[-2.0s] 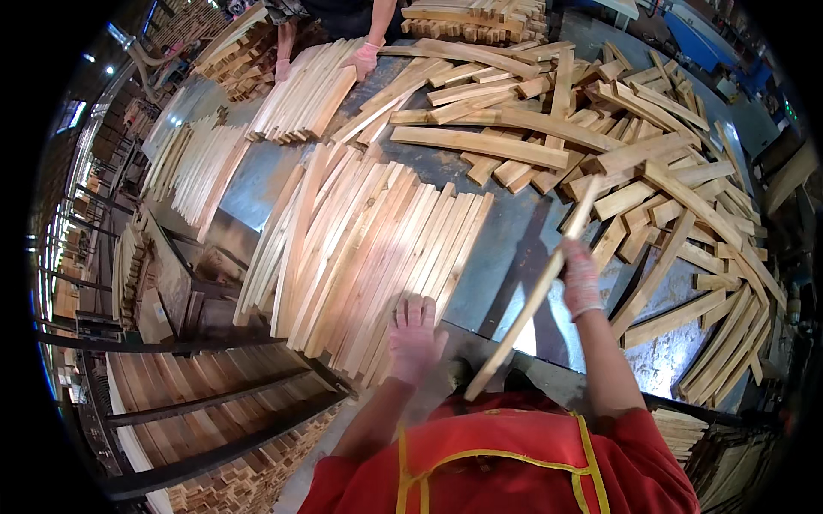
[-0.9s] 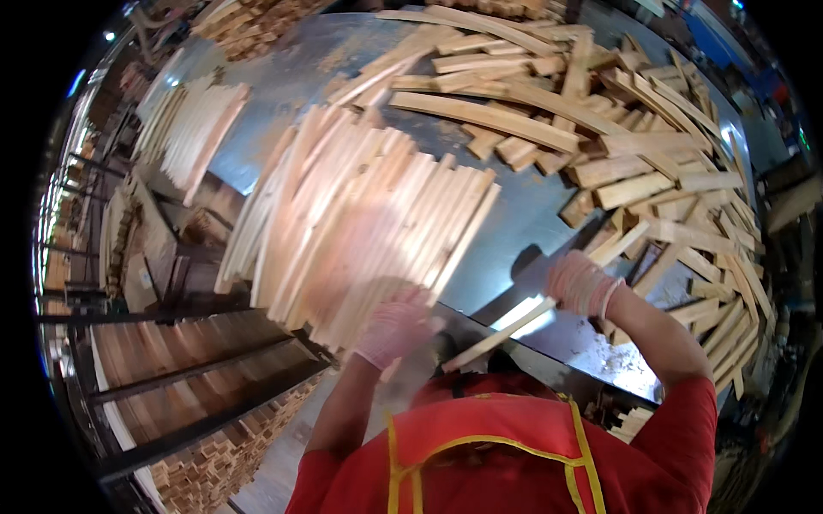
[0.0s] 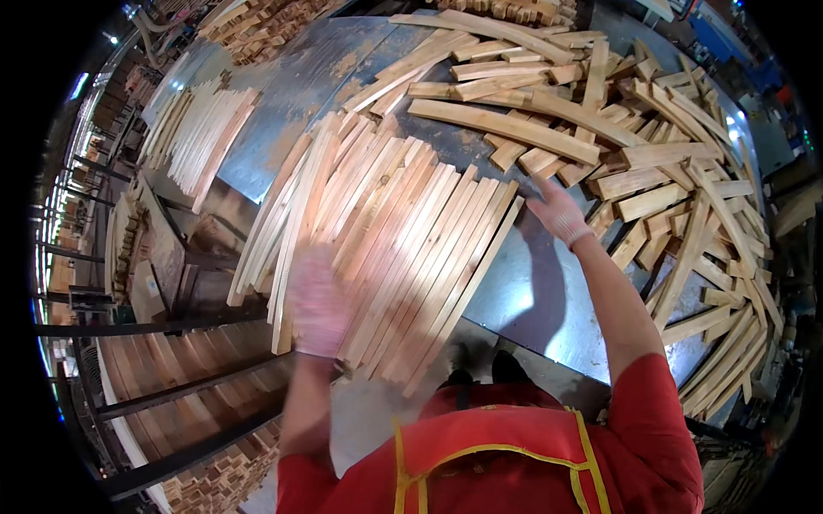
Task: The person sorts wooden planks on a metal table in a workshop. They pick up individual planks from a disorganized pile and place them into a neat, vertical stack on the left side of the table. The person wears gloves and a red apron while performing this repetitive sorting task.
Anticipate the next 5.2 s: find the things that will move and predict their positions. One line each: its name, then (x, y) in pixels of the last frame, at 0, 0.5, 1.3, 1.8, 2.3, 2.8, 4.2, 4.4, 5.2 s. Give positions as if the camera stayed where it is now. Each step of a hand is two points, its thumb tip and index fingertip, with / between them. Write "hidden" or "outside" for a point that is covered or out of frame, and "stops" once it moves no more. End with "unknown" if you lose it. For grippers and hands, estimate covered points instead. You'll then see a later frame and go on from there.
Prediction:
row of aligned wooden planks: (379, 251) (379, 251) (330, 214) (276, 179) (250, 177) stops
curved wooden plank: (566, 154) (488, 197) (209, 154) stops
curved wooden plank: (504, 128) (504, 128) (504, 128) (504, 128) (509, 147) (436, 215) hidden hidden hidden
curved wooden plank: hidden hidden hidden hidden (566, 244) (549, 243) hidden hidden hidden
bundle of wooden planks: hidden hidden hidden hidden hidden hidden (324, 199) (335, 173) (317, 184)
left hand: (344, 282)/(329, 253) (481, 240)/(459, 214) (332, 254)/(318, 226) (259, 206)/(241, 181) (311, 218)/(300, 179) (381, 249)/(386, 213) (315, 197)/(300, 204) (327, 178)/(309, 176) (277, 204)/(291, 183)
right hand: (529, 204)/(534, 179) (527, 257)/(525, 240) (419, 267)/(433, 264) (318, 208)/(315, 194) (464, 140)/(465, 135) (536, 250)/(550, 223) (346, 191)/(373, 183) (348, 174)/(378, 167) (351, 220)/(359, 197)

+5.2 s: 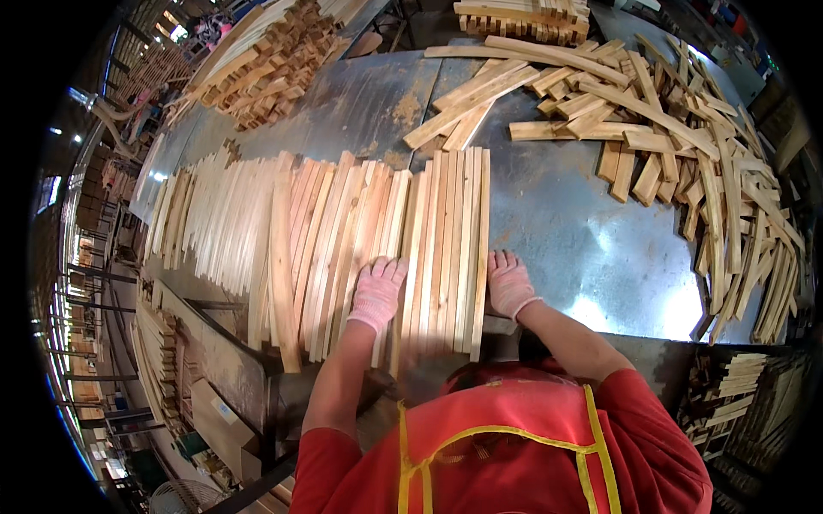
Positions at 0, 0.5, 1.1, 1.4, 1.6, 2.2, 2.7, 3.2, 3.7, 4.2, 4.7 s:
bundle of wooden planks: (445, 254) (438, 253) (439, 254) (442, 249) (447, 247) (425, 256) stops
reddish wooden plank: hidden hidden (309, 252) (282, 276) (285, 275) (285, 275) (285, 275) (285, 275) hidden hidden hidden
curved wooden plank: hidden hidden hidden hidden hidden (671, 210) (656, 210) (528, 234) (280, 283) (294, 257) (307, 252)
curved wooden plank: hidden hidden hidden hidden hidden (685, 195) (685, 195) (583, 211) (497, 237) (348, 242) hidden
left hand: (389, 287)/(400, 258) (422, 318)/(402, 298) (395, 358)/(405, 356) (421, 301)/(409, 279) (420, 298)/(395, 269) (359, 326)/(337, 300) (540, 313)/(534, 274) (542, 289)/(523, 272) (326, 287)/(289, 279) (318, 308)/(295, 307) (314, 300)/(284, 283)
right hand: (492, 283)/(492, 256) (472, 284)/(464, 251) (479, 314)/(477, 301) (455, 318)/(461, 302) (461, 290)/(463, 270) (521, 286)/(528, 264) (666, 256)/(673, 232) (572, 246)/(569, 235) (507, 269)/(509, 262) (353, 253)/(362, 250) (460, 325)/(449, 305)

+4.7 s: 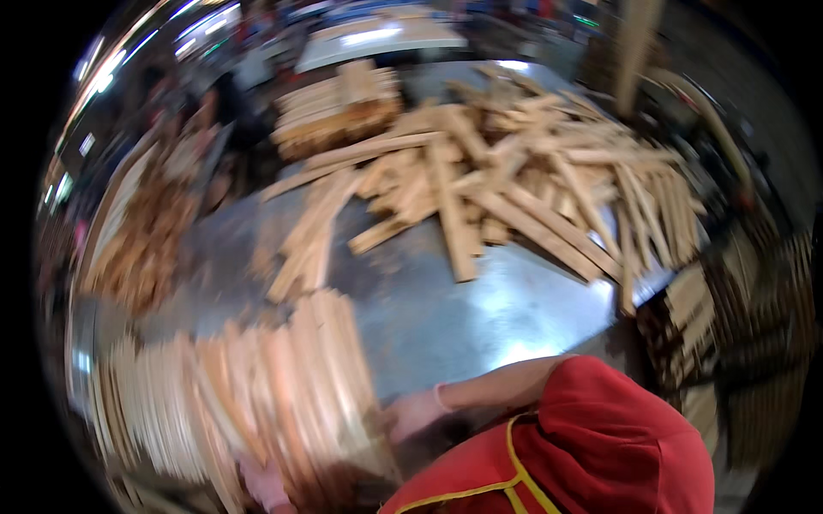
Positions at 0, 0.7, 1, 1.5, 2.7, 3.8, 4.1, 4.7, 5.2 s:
curved wooden plank: (625, 257) (640, 252) (531, 279) (384, 354) hidden hidden hidden hidden hidden
curved wooden plank: hidden (534, 271) (534, 271) (480, 315) (458, 304) (391, 362) (391, 362) hidden hidden
curved wooden plank: hidden (570, 200) (570, 200) (570, 200) (549, 275) (471, 311) (471, 325) (399, 355) (392, 369)
curved wooden plank: hidden hidden hidden hidden hidden (511, 307) (499, 301) (412, 349) (401, 377)
curved wooden plank: hidden hidden hidden hidden hidden (562, 195) (562, 195) (562, 195) (466, 334)
left hand: (268, 460)/(235, 453) (544, 356)/(521, 326) (509, 317)/(502, 320) (395, 388)/(365, 366) (460, 371)/(431, 350) (475, 365)/(443, 342) (472, 397)/(444, 373) (441, 397)/(406, 379) (481, 372)/(452, 343)
right hand: (396, 437)/(379, 423) (595, 321)/(607, 304) (548, 355)/(542, 324) (510, 371)/(497, 352) (522, 260)/(525, 226) (512, 295)/(523, 272) (497, 290)/(493, 279) (425, 351)/(416, 343) (513, 320)/(497, 313)

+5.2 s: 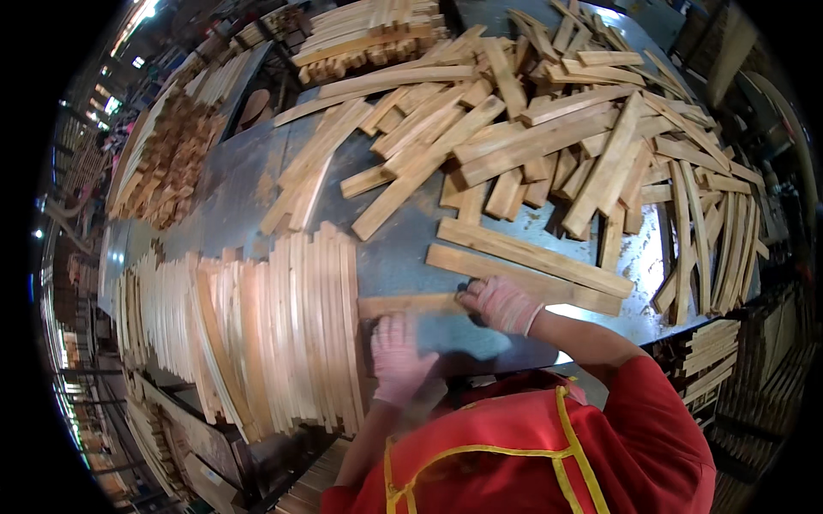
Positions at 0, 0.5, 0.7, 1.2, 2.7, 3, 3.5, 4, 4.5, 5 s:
curved wooden plank: (431, 306) (472, 349) (476, 391) (381, 316) hidden hidden hidden hidden hidden hidden
pair of wooden planks: (530, 267) (529, 273) (510, 267) (421, 321) hidden hidden hidden hidden hidden hidden
curved wooden plank: hidden hidden hidden hidden (436, 285) (377, 326) (377, 326) (377, 326) hidden hidden
curved wooden plank: hidden hidden hidden hidden (647, 268) (587, 248) (412, 303) (396, 321) (390, 327) hidden
curved wooden plank: hidden hidden hidden hidden hidden (515, 296) (498, 285) (508, 273) (356, 327) (370, 376)
left hand: (431, 352)/(406, 316) (464, 372)/(449, 346) (453, 417)/(443, 395) (379, 357)/(369, 350) (442, 348)/(418, 319) (423, 378)/(397, 354) (417, 366)/(399, 343) (404, 387)/(394, 364) (410, 379)/(386, 351) (355, 386)/(351, 367)
right hand: (481, 309)/(466, 296) (547, 288)/(538, 257) (550, 302)/(543, 258) (420, 345)/(425, 306) (641, 296)/(644, 285) (526, 351)/(522, 333) (493, 320)/(481, 283) (507, 281)/(506, 282) (408, 347)/(401, 348) (441, 360)/(422, 325)

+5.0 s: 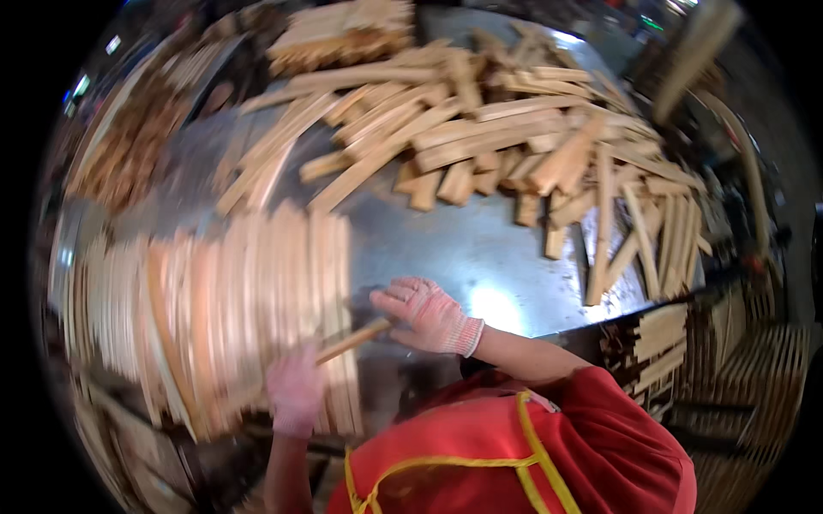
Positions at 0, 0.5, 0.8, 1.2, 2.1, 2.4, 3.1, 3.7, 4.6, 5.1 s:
curved wooden plank: (328, 352) (275, 344) stops
curved wooden plank: (601, 225) (588, 226) (502, 246) (378, 289) (355, 319) (355, 319) hidden hidden hidden hidden
curved wooden plank: hidden (650, 179) (650, 179) (592, 243) (424, 294) (427, 273) (308, 368) hidden hidden hidden
bunch of wooden planks: hidden hidden hidden hidden (430, 224) (439, 270) (399, 312) (347, 337) (347, 337) hidden
curved wooden plank: hidden hidden hidden hidden (558, 226) (558, 226) (558, 226) (432, 371) (366, 347) hidden
curved wooden plank: hidden hidden hidden hidden hidden hidden hidden (529, 225) (470, 267) (388, 304)
left hand: (311, 365)/(308, 343) (356, 327)/(332, 301) (490, 308)/(477, 293) (380, 346)/(355, 322) (433, 329)/(393, 301) (420, 307)/(404, 291) (380, 382)/(372, 356) (426, 359)/(414, 336) (388, 310)/(364, 286) (399, 322)/(383, 303)
right hand: (402, 331)/(384, 293) (572, 269)/(589, 252) (509, 274)/(512, 252) (555, 231)/(566, 223) (457, 282)/(455, 236) (438, 307)/(431, 275) (407, 323)/(411, 294) (463, 338)/(438, 325) (506, 272)/(502, 255) (404, 362)/(408, 351)

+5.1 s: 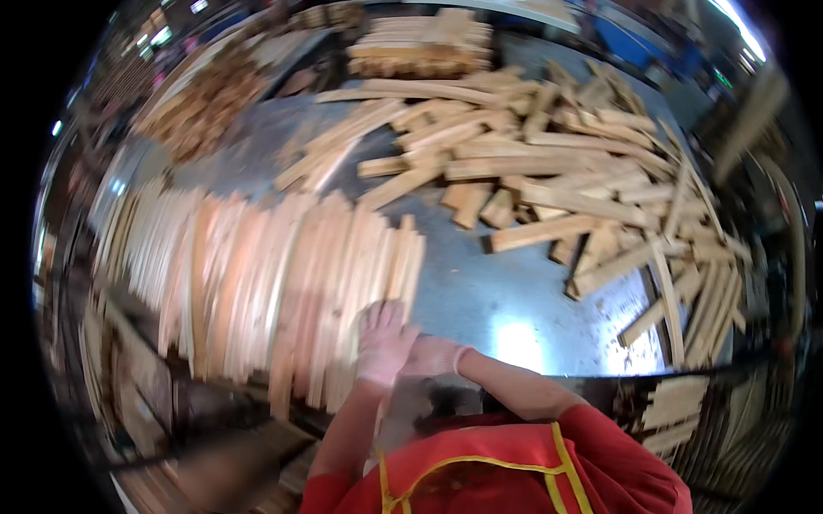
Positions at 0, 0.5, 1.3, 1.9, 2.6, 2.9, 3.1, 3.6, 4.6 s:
curved wooden plank: (624, 263) (619, 274) (416, 313) (403, 325) (403, 325) (403, 325) hidden hidden hidden
curved wooden plank: hidden hidden (602, 315) (340, 334) (306, 328) (301, 319) (301, 319) hidden hidden
curved wooden plank: hidden hidden hidden (577, 221) (542, 214) (487, 316) (420, 314) (408, 311) (408, 311)
curved wooden plank: (553, 230) (553, 230) (553, 230) (553, 230) (553, 230) (553, 230) (553, 230) (518, 297) (421, 314)
curved wooden plank: hidden hidden hidden hidden hidden hidden (592, 215) (592, 215) (481, 348)
curved wooden plank: hidden hidden hidden hidden hidden hidden hidden (584, 193) (568, 278)
left hand: (410, 328)/(399, 307) (449, 341)/(437, 305) (411, 362)/(396, 330) (337, 358)/(335, 353) (321, 365)/(285, 349) (324, 352)/(287, 336) (410, 370)/(383, 343) (452, 378)/(430, 340) (419, 424)/(409, 394)
right hand: (405, 367)/(413, 359) (578, 302)/(579, 294) (602, 319)/(591, 309) (502, 316)/(494, 281) (562, 237)/(562, 206) (485, 305)/(484, 294) (431, 318)/(435, 317) (501, 296)/(497, 265) (559, 292)/(575, 257)

